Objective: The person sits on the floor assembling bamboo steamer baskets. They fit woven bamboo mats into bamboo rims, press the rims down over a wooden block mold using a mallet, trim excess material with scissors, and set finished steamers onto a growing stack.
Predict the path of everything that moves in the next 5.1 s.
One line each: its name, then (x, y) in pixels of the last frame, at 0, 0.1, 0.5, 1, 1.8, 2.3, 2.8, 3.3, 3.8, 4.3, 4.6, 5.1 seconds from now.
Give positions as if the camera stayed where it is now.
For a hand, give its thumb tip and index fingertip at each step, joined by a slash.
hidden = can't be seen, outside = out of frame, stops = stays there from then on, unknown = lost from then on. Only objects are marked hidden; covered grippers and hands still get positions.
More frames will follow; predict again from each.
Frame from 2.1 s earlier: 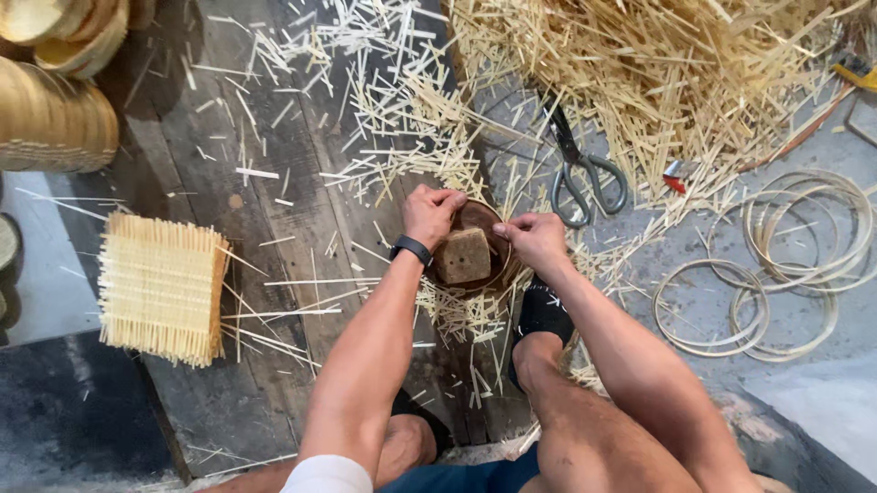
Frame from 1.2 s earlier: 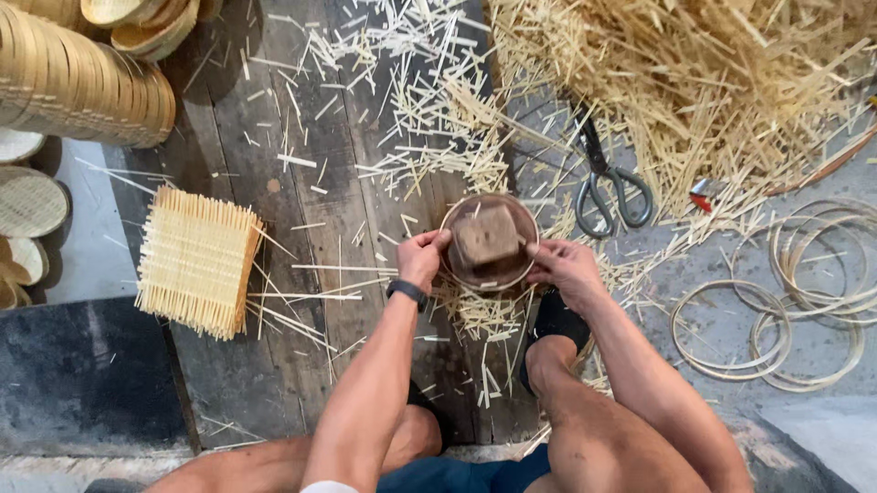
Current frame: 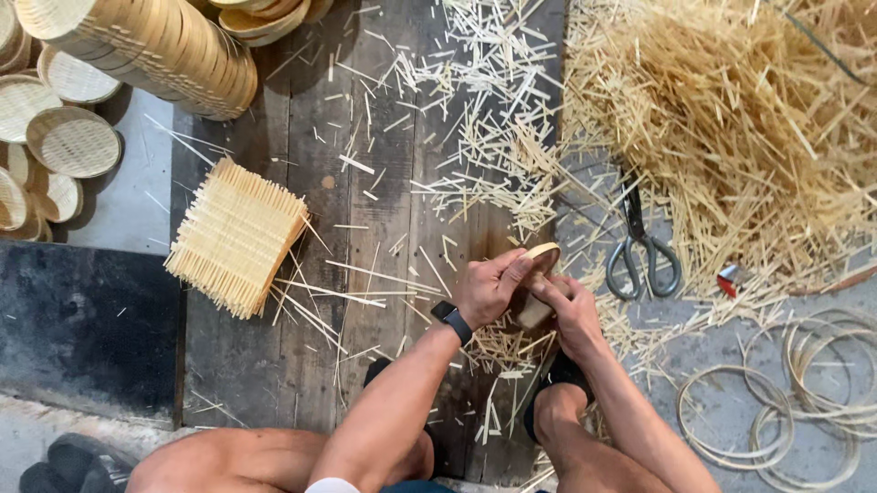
round wooden mold with block handle: (536, 290) (544, 305) (598, 321) (551, 303) (490, 256) (490, 256) (490, 256) hidden hidden hidden hidden hidden
round woven bamboo tray: (532, 267) (500, 271) (441, 114) hidden hidden hidden hidden hidden hidden hidden hidden hidden
woven bamboo mat: (237, 236) (237, 236) (237, 236) (237, 236) (231, 220) (228, 225) (261, 234) (480, 271) (492, 272) (493, 286) stops
thin bamboo ring: (734, 418) (734, 418) (734, 418) (734, 418) (734, 418) (734, 418) (734, 418) (734, 418) (734, 418) (734, 418) (736, 438) (815, 476)
left hand: (520, 260)/(521, 252) (485, 228)/(496, 239) (394, 102)/(404, 104) (520, 264)/(527, 273) (272, 244)/(244, 230) (215, 235)/(219, 235) (275, 246)/(272, 236) (467, 315)/(480, 300) (448, 267)/(441, 253) (411, 270)/(381, 243) (386, 264)/(359, 241) (449, 276)/(432, 245)
right hand: (542, 287)/(541, 281) (571, 290)/(553, 288) (630, 318)/(611, 307) (590, 299)/(570, 283) (547, 305)/(539, 305) (549, 299)/(540, 300) (544, 303)/(536, 302) (557, 268)/(543, 264) (537, 273)/(543, 263) (649, 338)/(673, 336) (671, 425)/(681, 424) (776, 433)/(778, 442)

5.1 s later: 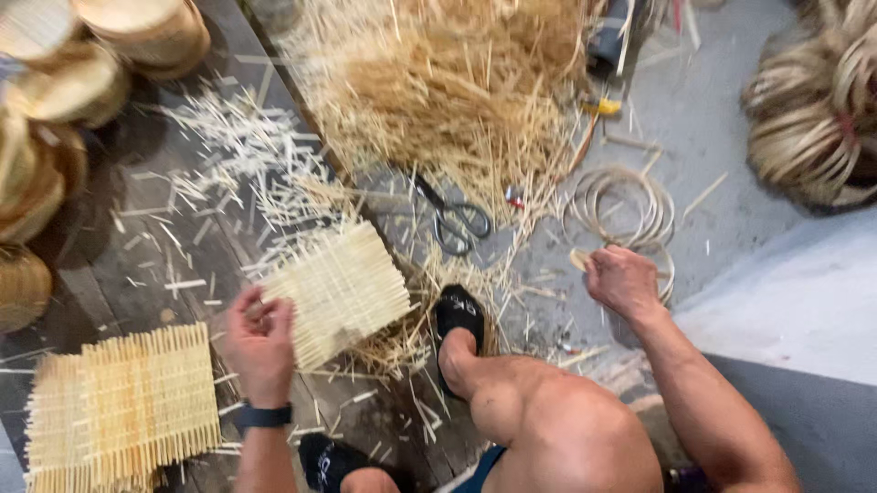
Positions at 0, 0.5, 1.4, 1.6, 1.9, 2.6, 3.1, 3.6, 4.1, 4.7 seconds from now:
thin bamboo ring: (617, 271) (638, 238) (435, 198) (362, 253) (390, 327) (338, 285) (318, 291) (325, 275) (338, 279) (338, 278)
left hand: (290, 303)/(263, 288) (356, 291)/(346, 277) (467, 256)/(460, 241) (362, 257)/(344, 235) (278, 257)/(314, 270) (260, 242)/(294, 261) (254, 250)/(260, 279) (271, 270)/(271, 275) (308, 290)/(301, 288) (308, 284)/(298, 281)
right hand: (589, 263)/(596, 269) (607, 256)/(609, 255) (455, 230)/(458, 213) (403, 226)/(387, 212) (324, 256)/(328, 243) (306, 248)/(306, 240) (347, 206)/(371, 231) (365, 236)/(369, 229) (375, 250)/(374, 237) (366, 245)/(371, 235)

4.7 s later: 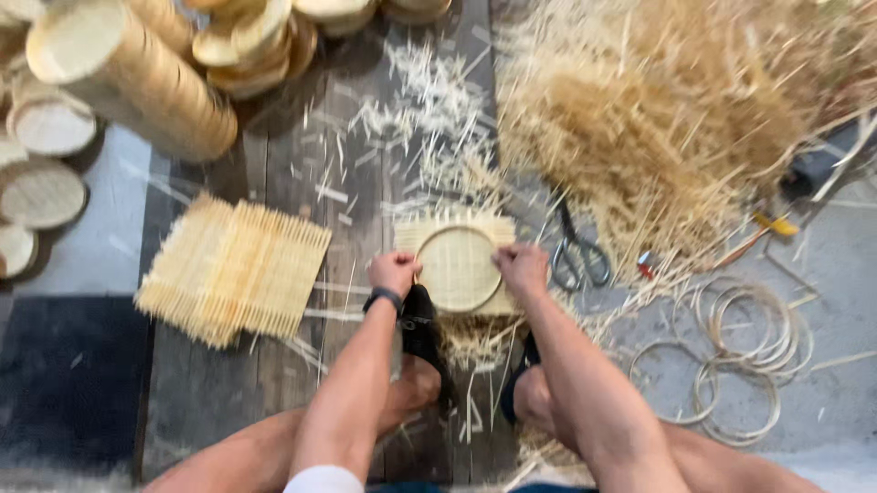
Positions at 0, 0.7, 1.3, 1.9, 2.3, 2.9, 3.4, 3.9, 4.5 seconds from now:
woven bamboo mat: (455, 263) (455, 263) (477, 256) (479, 257) (464, 276) (474, 272) stops
large metal scissors: (573, 245) (573, 245) (573, 245) (573, 245) (573, 245) (573, 245) (571, 244) (567, 280) (536, 294)
left hand: (424, 259)/(416, 252) (425, 265)/(419, 260) (461, 233)/(464, 232) (461, 233)/(463, 235) (455, 232)/(450, 248) (465, 301)/(469, 289) (494, 300)/(461, 251) (484, 315)/(469, 260) (485, 304)/(460, 258)
right hand: (491, 252)/(499, 246) (491, 262)/(496, 251) (442, 329)/(441, 281) (449, 303)/(448, 268) (457, 229)/(463, 246) (630, 278)/(644, 278) (563, 279)/(581, 256) (540, 318)/(551, 325) (533, 324)/(563, 313)

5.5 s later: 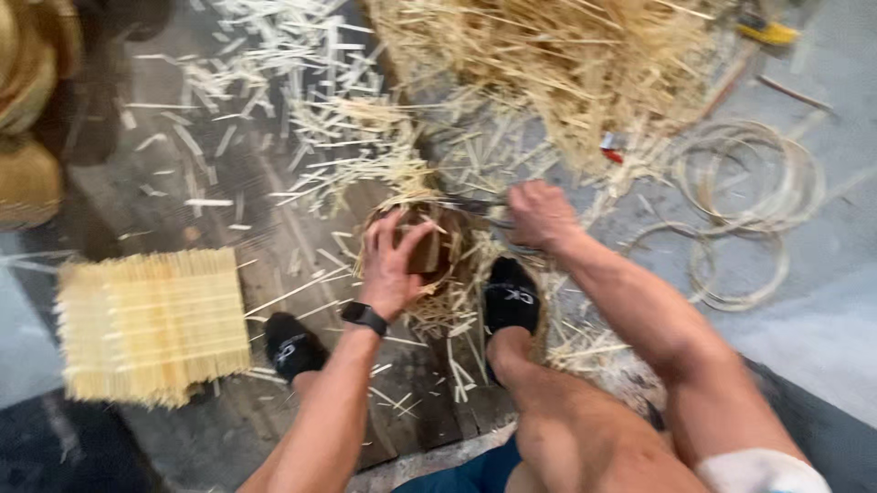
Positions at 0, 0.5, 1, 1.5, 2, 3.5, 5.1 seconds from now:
round wooden mold with block handle: (417, 246) (422, 240) (413, 233) (420, 234) (413, 241) (428, 248) (439, 228)
woven bamboo mat: (412, 244) (413, 237) (405, 231) (412, 231) (404, 236) (430, 240) (415, 214)
thin bamboo ring: (412, 245) (413, 238) (406, 232) (412, 233) (404, 238) (430, 239) (414, 213)
large metal scissors: (493, 208) (491, 201) (484, 195) (472, 200) (464, 200) (526, 155) (526, 155)
left hand: (425, 276)/(418, 221) (433, 267)/(415, 218) (433, 251)/(385, 208) (423, 255)/(398, 203) (403, 270)/(410, 212) (405, 201)/(399, 197) (400, 248)/(387, 236)
right hand: (510, 221)/(516, 203) (499, 208)/(520, 182) (496, 208)/(519, 176) (491, 208)/(509, 179) (491, 203)/(502, 184) (447, 217)/(449, 211) (450, 221)/(450, 213)

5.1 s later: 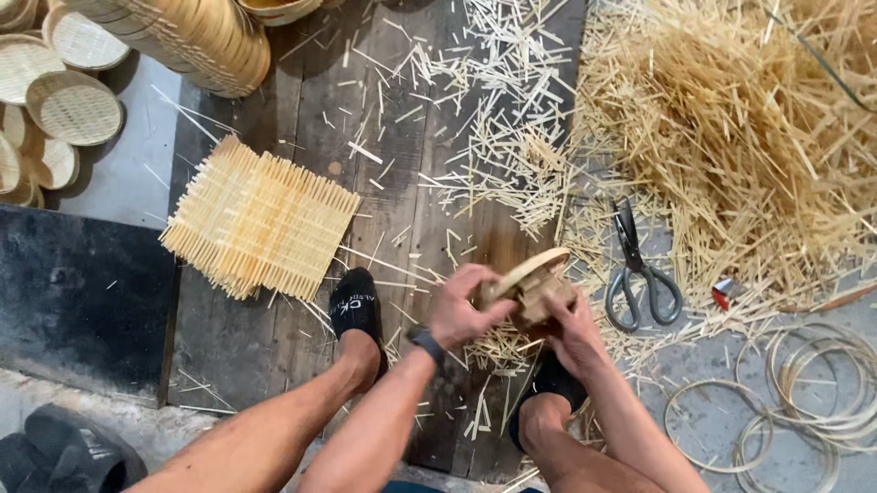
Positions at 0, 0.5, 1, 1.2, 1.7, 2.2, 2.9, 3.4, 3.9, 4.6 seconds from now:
round wooden mold with block handle: (540, 297) (574, 313) (546, 310) (516, 294) (499, 270) (499, 270) hidden hidden hidden hidden
woven bamboo mat: (525, 274) (461, 256) hidden hidden hidden hidden hidden hidden hidden hidden
woven bamboo mat: (295, 226) (295, 226) (295, 226) (295, 226) (285, 206) (355, 193) (490, 282) (459, 290) (503, 285) (503, 285)
thin bamboo ring: (525, 273) (461, 256) hidden hidden hidden hidden hidden hidden hidden hidden
thin bamboo ring: hidden hidden hidden hidden hidden hidden hidden (831, 404) (732, 345) (560, 394)
left hand: (500, 296)/(492, 279) (459, 195)/(459, 205) (500, 218)/(504, 223) (498, 263)/(498, 271) (343, 252)/(284, 205) (389, 237)/(380, 207) (446, 277)/(443, 264) (414, 281)/(393, 255) (514, 267)/(514, 233) (497, 217)/(520, 301)
right hand: (553, 296)/(549, 288) (600, 307)/(585, 294) (576, 309)/(568, 301) (570, 283)/(542, 275) (552, 290)/(542, 302) (585, 282)/(560, 287) (531, 292)/(540, 280) (730, 359)/(754, 365) (738, 341)/(738, 336) (534, 303)/(540, 297)

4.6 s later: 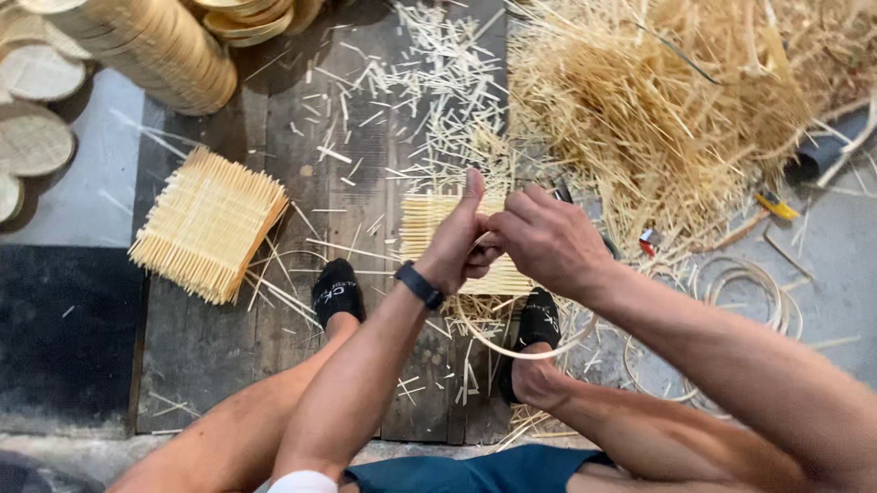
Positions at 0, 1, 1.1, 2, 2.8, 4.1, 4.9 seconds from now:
woven bamboo mat: (463, 245) (463, 245) (463, 245) (463, 245) (463, 245) (478, 238) (484, 225)
thin bamboo ring: (528, 299) (481, 270) (479, 266) (461, 252) (464, 252) (473, 253) (481, 228)
left hand: (459, 173)/(485, 240) (450, 198)/(439, 219) (444, 195)/(436, 217) (423, 251)/(417, 240) (426, 252)/(419, 243) (459, 218)/(462, 218) (469, 246)/(467, 222)
right hand: (497, 233)/(501, 227) (517, 205)/(521, 223) (518, 205)/(513, 224) (502, 242)/(503, 233) (503, 241)/(507, 234) (454, 291)/(454, 252) (613, 254)/(639, 249)

